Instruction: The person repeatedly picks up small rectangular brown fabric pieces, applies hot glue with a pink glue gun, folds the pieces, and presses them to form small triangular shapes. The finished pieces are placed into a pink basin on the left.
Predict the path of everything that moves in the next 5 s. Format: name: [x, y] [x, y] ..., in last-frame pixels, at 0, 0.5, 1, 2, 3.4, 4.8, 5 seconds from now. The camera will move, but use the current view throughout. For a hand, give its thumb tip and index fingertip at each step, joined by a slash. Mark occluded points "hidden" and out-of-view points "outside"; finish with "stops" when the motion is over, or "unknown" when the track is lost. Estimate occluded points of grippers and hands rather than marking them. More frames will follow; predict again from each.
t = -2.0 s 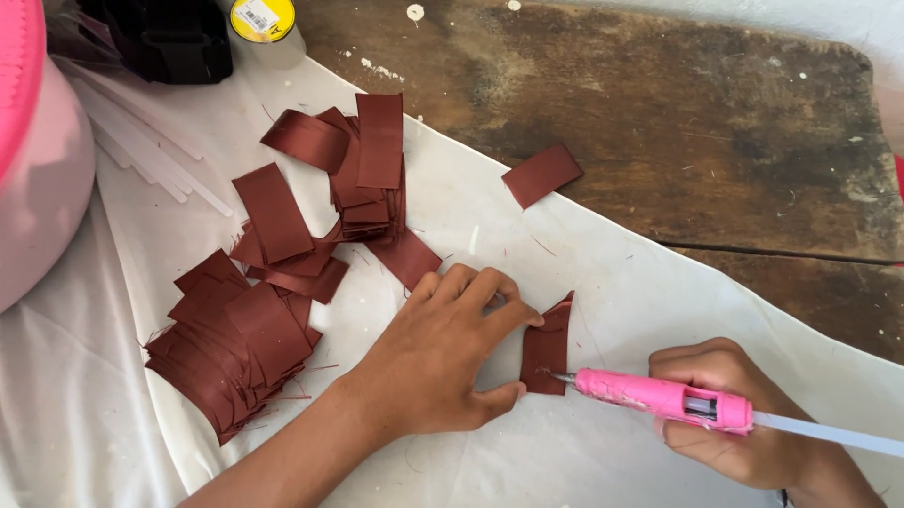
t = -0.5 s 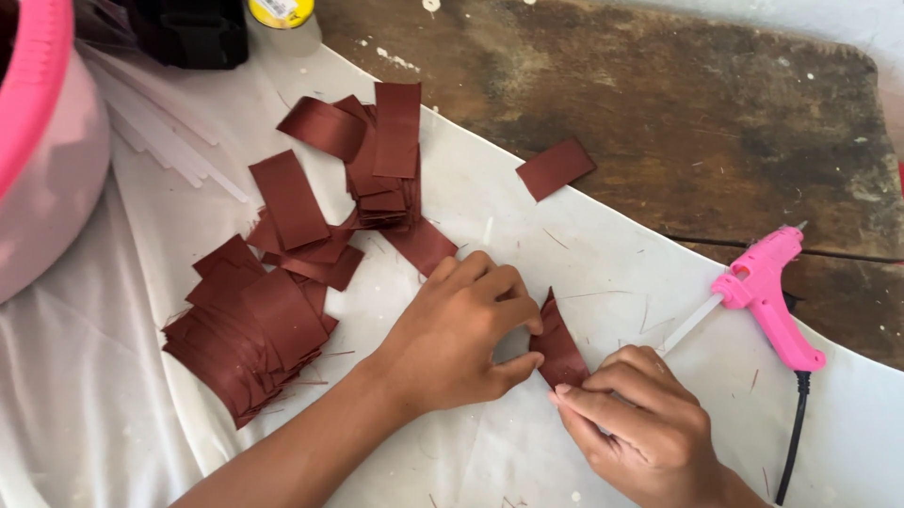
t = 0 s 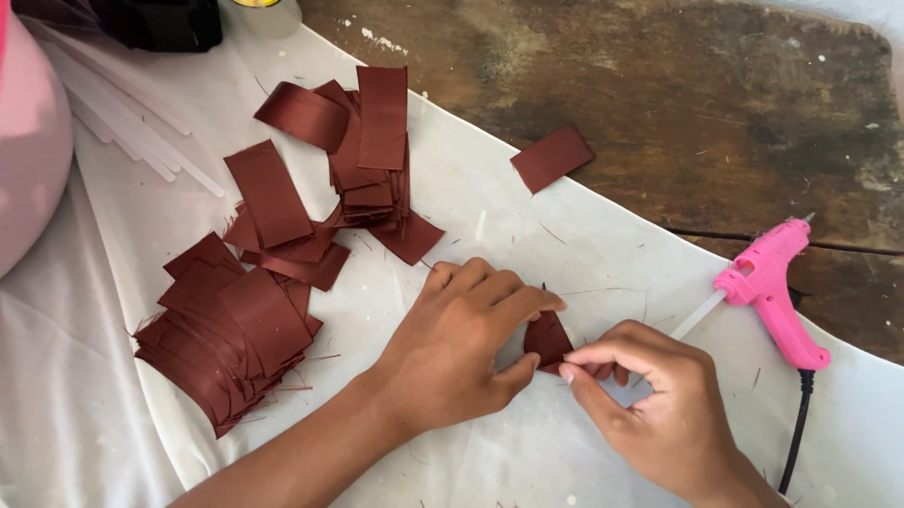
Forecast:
pink hot glue gun: [767, 274] [767, 274] [767, 274] outside [729, 388] [772, 267] [772, 267]
left hand: [533, 358]/[556, 312] [550, 361]/[554, 296] [545, 365]/[551, 291] [521, 348]/[552, 326] [536, 361]/[552, 330] [542, 361]/[557, 324] [542, 359]/[556, 322]
right hand: [567, 366]/[568, 366] [565, 360]/[569, 360] [567, 373]/[591, 357] [873, 326]/[879, 274] [661, 406]/[691, 409] [566, 407]/[575, 407] [566, 388]/[571, 394]

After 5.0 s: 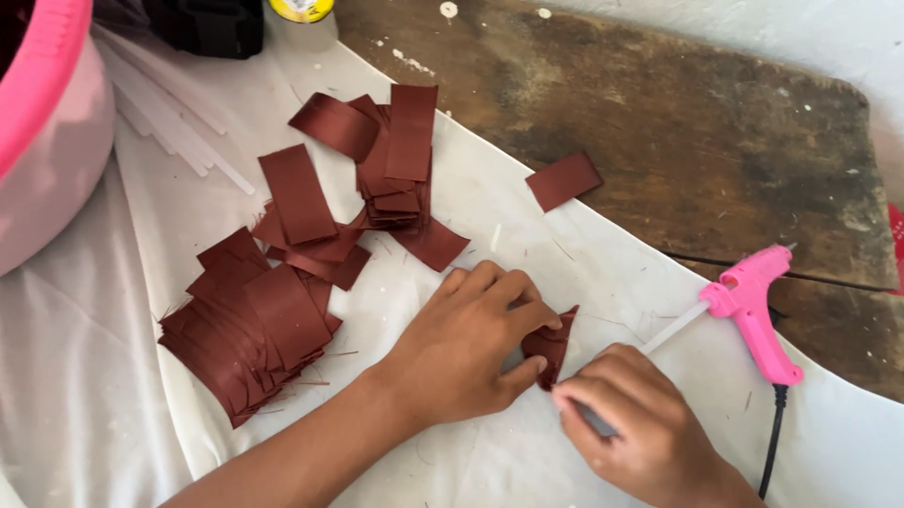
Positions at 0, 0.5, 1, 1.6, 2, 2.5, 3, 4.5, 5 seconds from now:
brown fabric piece: [549, 346] [549, 339] [548, 337] [551, 341] [550, 343] [552, 345] [552, 345] [590, 421] outside
left hand: [538, 361]/[552, 327] [538, 356]/[550, 325] [543, 356]/[552, 318] [548, 359]/[553, 332] [549, 353]/[550, 333] [551, 347]/[555, 331] [555, 355]/[554, 325] [579, 415]/[576, 424] [568, 500]/outside
right hand: [560, 387]/[565, 393] [569, 360]/[566, 373] [590, 358]/[583, 351] [580, 312]/[574, 298] [580, 328]/[575, 329] [601, 361]/[566, 342] [609, 383]/[580, 354] [646, 418]/[632, 413] [591, 478]/[591, 493]

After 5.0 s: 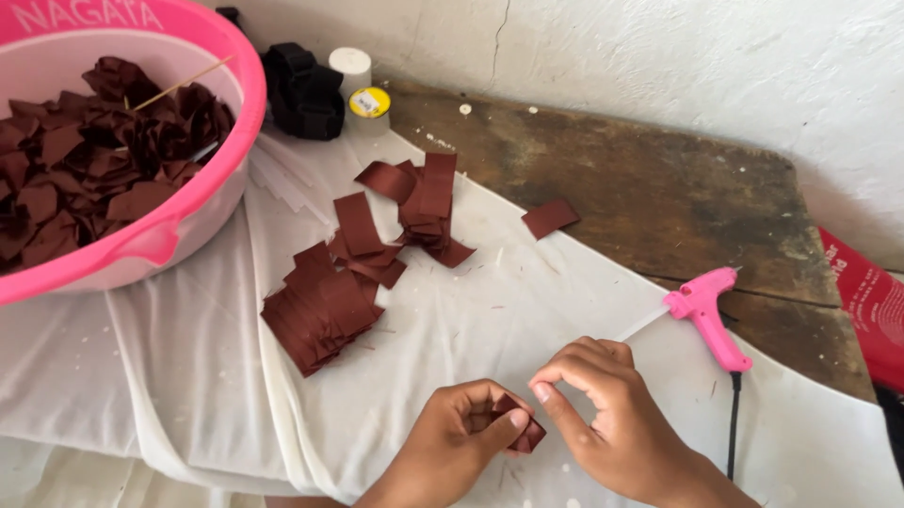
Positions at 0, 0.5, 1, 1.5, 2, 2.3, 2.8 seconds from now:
brown fabric piece: [520, 426] [523, 441] [519, 436] [517, 436] [525, 445] [514, 448] [517, 457]
left hand: [526, 412]/[529, 422] [529, 433]/[525, 451] [527, 434]/[524, 417] [521, 414]/[527, 429] [523, 413]/[520, 439] [523, 423]/[520, 439] [530, 438]/[520, 451]
right hand: [538, 382]/[540, 398] [527, 402]/[545, 444] [536, 426]/[546, 446] [543, 408]/[536, 439] [531, 406]/[540, 437] [530, 415]/[549, 444] [566, 387]/[551, 421]

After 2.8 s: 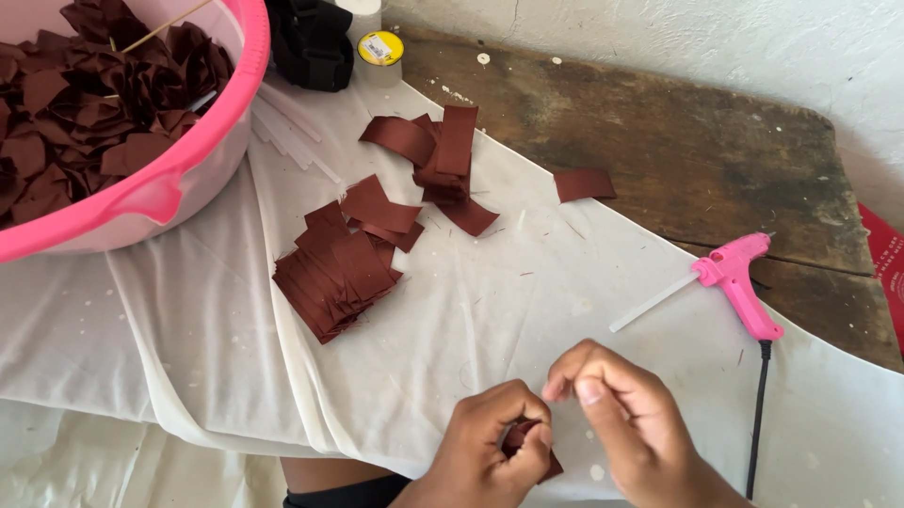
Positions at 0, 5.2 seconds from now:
left hand: [543, 429]/[533, 442] [548, 412]/[560, 421]
right hand: [586, 381]/[568, 414] [629, 302]/[614, 284]

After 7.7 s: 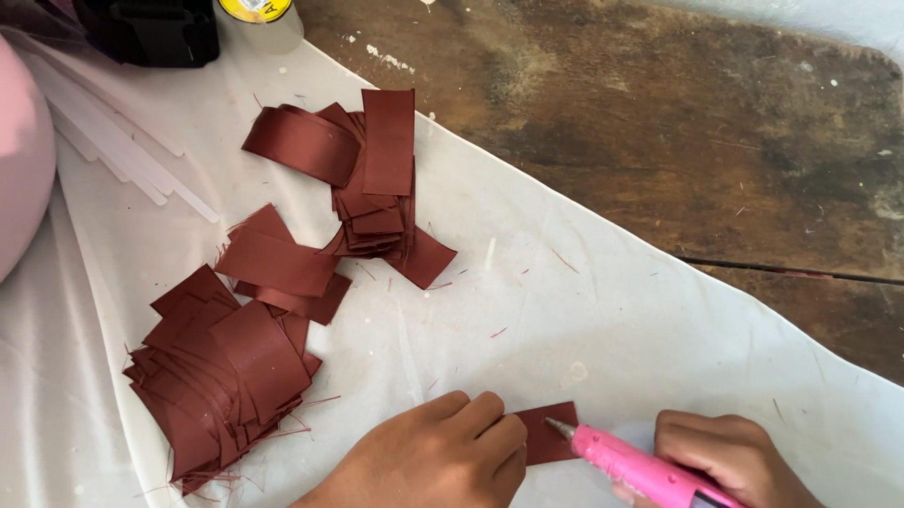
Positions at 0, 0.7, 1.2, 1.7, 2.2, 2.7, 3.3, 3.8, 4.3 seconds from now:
pink hot glue gun: [657, 480] [676, 491] [825, 282] [812, 282] stops
left hand: [505, 435]/[481, 469] [505, 437]/[485, 463] [490, 438]/[487, 460] [497, 432]/[481, 456] [504, 426]/[487, 442] [505, 423]/[492, 439] [519, 452]/[545, 407] [513, 424]/[528, 424] [508, 437]/[521, 425]
right hand: [611, 481]/[691, 488] [663, 495]/[731, 487] [807, 319]/[848, 276] [575, 415]/[572, 416] [562, 446]/[557, 444] [560, 445]/[556, 437] [562, 440]/[558, 438] [566, 440]/[568, 451] [546, 490]/[556, 420]

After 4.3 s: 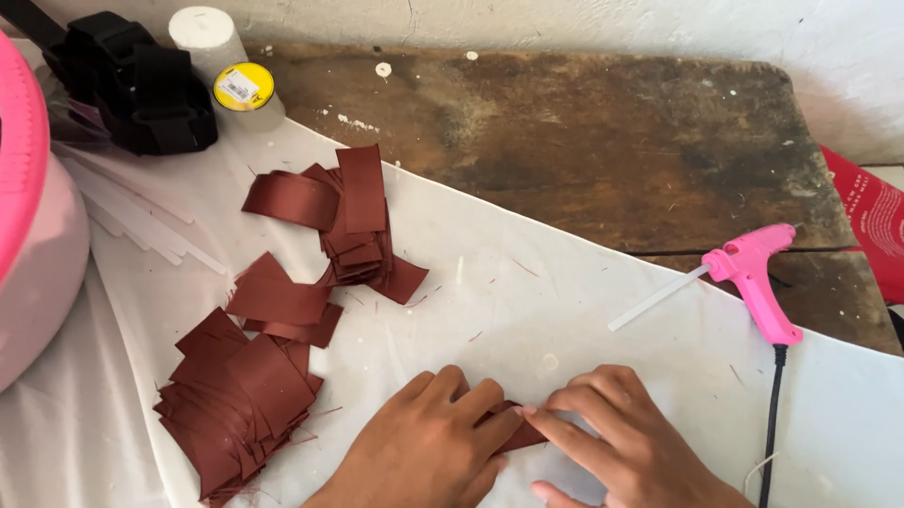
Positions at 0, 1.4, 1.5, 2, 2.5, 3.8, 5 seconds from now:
pink hot glue gun: [749, 261] [757, 250] [763, 232] [753, 217] [713, 351] [630, 379] [693, 248]
brown fabric piece: [517, 428] [531, 424] [535, 422] [534, 417] [531, 381] [520, 365] [521, 366]
left hand: [490, 436]/[500, 423] [514, 417]/[474, 423] [517, 408]/[487, 418] [533, 403]/[497, 405] [493, 357]/[512, 341] [508, 374]/[502, 351] [508, 375]/[500, 346]
right hand: [527, 478]/[528, 412] [740, 297]/[782, 251] [783, 278]/[786, 234] [717, 265]/[716, 218] [672, 381]/[622, 346] [641, 416]/[675, 392] [530, 421]/[535, 405]

